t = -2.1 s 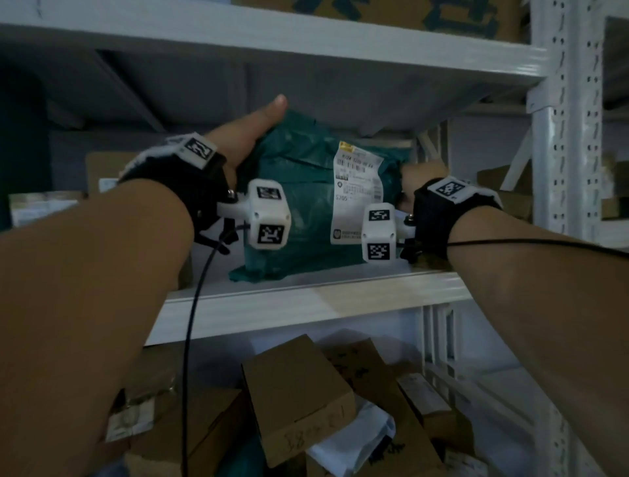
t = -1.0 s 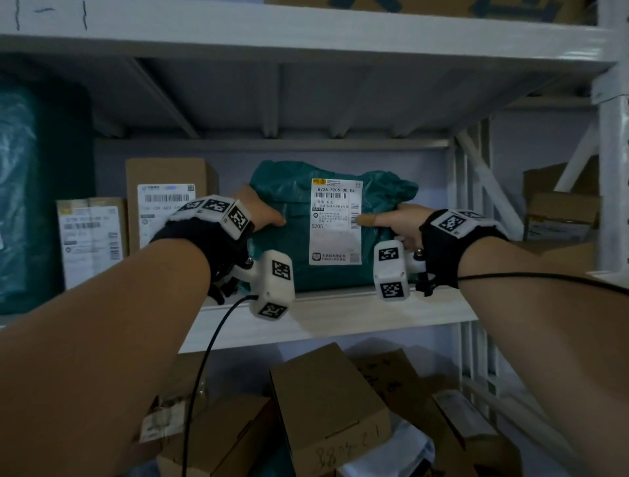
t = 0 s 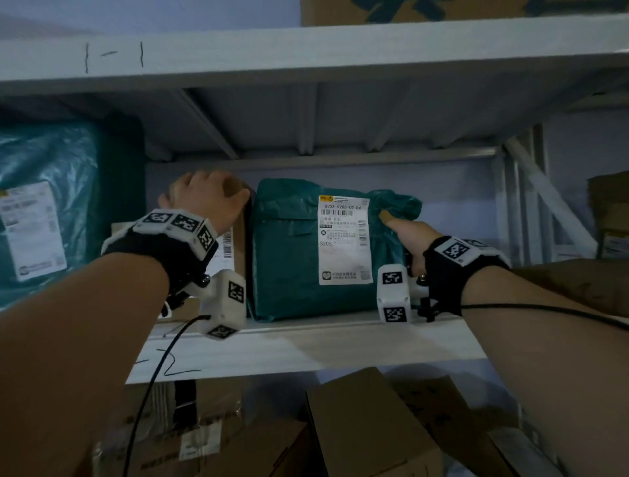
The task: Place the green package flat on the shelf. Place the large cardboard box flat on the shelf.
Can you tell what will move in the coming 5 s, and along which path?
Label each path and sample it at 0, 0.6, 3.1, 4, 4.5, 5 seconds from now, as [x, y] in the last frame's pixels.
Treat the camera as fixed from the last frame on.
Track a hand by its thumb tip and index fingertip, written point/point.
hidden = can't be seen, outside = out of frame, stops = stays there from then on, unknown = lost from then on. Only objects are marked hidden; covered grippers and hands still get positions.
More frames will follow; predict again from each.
green plastic package: [329, 250] [328, 253] [332, 218] stops
large cardboard box labeled 12V4A: [580, 277] [580, 277] outside [540, 263] [518, 263] [494, 264]
left hand: [246, 189]/[231, 182] [262, 212]/[225, 175] [617, 319]/[564, 273] [480, 233]/[478, 221] [453, 232]/[460, 219] [443, 220]/[439, 218]
right hand: [374, 211]/[380, 229] [369, 205]/[379, 231] outside [579, 239]/[586, 219] [547, 256]/[554, 256] [520, 263]/[520, 254]

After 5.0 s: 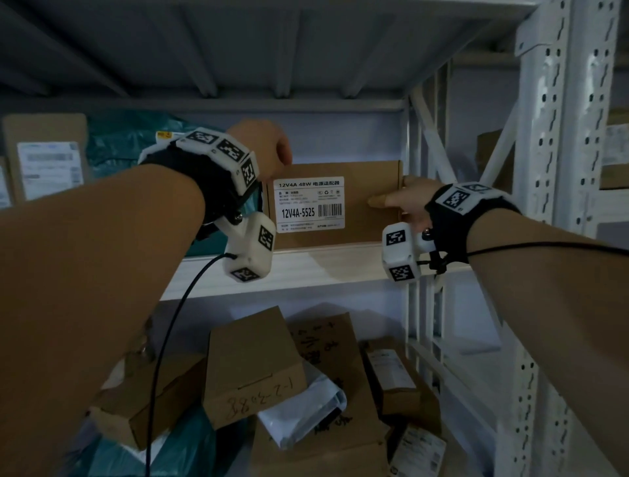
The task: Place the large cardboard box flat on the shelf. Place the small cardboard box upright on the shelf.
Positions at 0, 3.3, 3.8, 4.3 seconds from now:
small cardboard box with shipping label: [417, 453] [441, 435] [430, 440] [434, 425]
left hand: [286, 162]/[290, 162] [435, 422]/[424, 429] [416, 422]/[400, 429] [425, 423]/[420, 435]
right hand: [360, 204]/[373, 198] [444, 410]/[445, 414] [450, 437]/[448, 440] [430, 422]/[433, 428]

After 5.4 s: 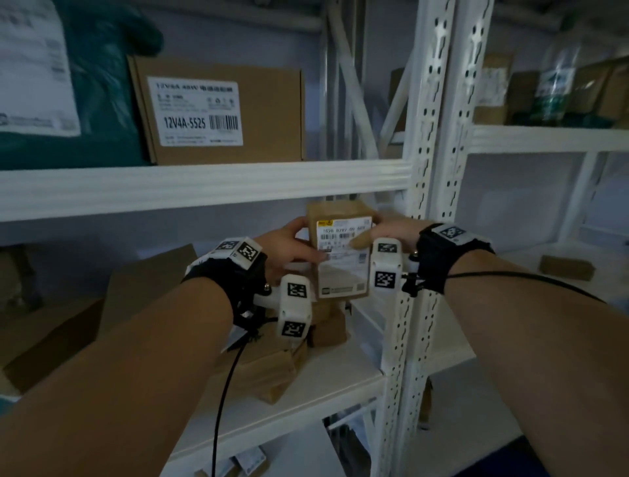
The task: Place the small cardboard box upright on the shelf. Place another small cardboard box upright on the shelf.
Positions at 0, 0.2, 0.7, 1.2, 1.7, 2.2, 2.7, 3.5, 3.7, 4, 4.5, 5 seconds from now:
small cardboard box with shipping label: [341, 250] [360, 216] [376, 106] [336, 107] [329, 109] [327, 109] [327, 109] [326, 106] [326, 108] [324, 108] [324, 110] [328, 107]
left hand: [323, 259]/[325, 228] [345, 211]/[345, 198] [343, 120]/[343, 113] [322, 134]/[314, 130] [313, 137]/[312, 144] [308, 140]/[305, 140] [312, 139]/[302, 145] [315, 131]/[309, 154] [317, 133]/[315, 150] [315, 133]/[313, 149] [313, 134]/[310, 154] [357, 222]/[357, 235]
right hand: [349, 251]/[343, 223] [370, 202]/[358, 188] [380, 116]/[373, 127] [355, 125]/[349, 116] [342, 151]/[341, 146] [340, 153]/[348, 154] [348, 157]/[348, 140] [380, 145]/[376, 142] [377, 144]/[365, 138] [355, 159]/[351, 154] [366, 158]/[362, 156] [355, 218]/[348, 228]

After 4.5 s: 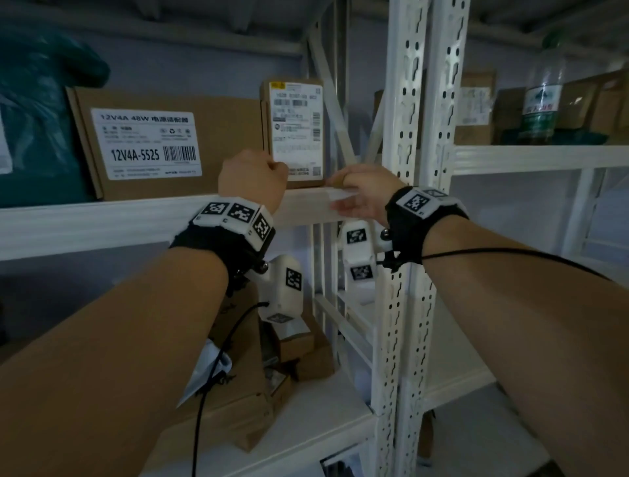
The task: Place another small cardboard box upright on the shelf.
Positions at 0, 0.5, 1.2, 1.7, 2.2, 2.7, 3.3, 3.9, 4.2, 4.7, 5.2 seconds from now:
small cardboard box with shipping label: [292, 337] [292, 337] [292, 337] [290, 325] [297, 306] [303, 292] [342, 256] [382, 133] [366, 125] [354, 130] [350, 133]
left hand: [278, 159]/[277, 181] [331, 252]/[331, 266] unknown
right hand: [338, 183]/[332, 181] [329, 247]/[322, 257] [321, 302]/[322, 307] [308, 316]/[309, 321] [303, 297]/[307, 306] [318, 300]/[314, 275] [362, 254]/[342, 228] [404, 126]/[397, 100] [386, 116]/[386, 90] [357, 137]/[355, 108] [355, 157]/[351, 141]

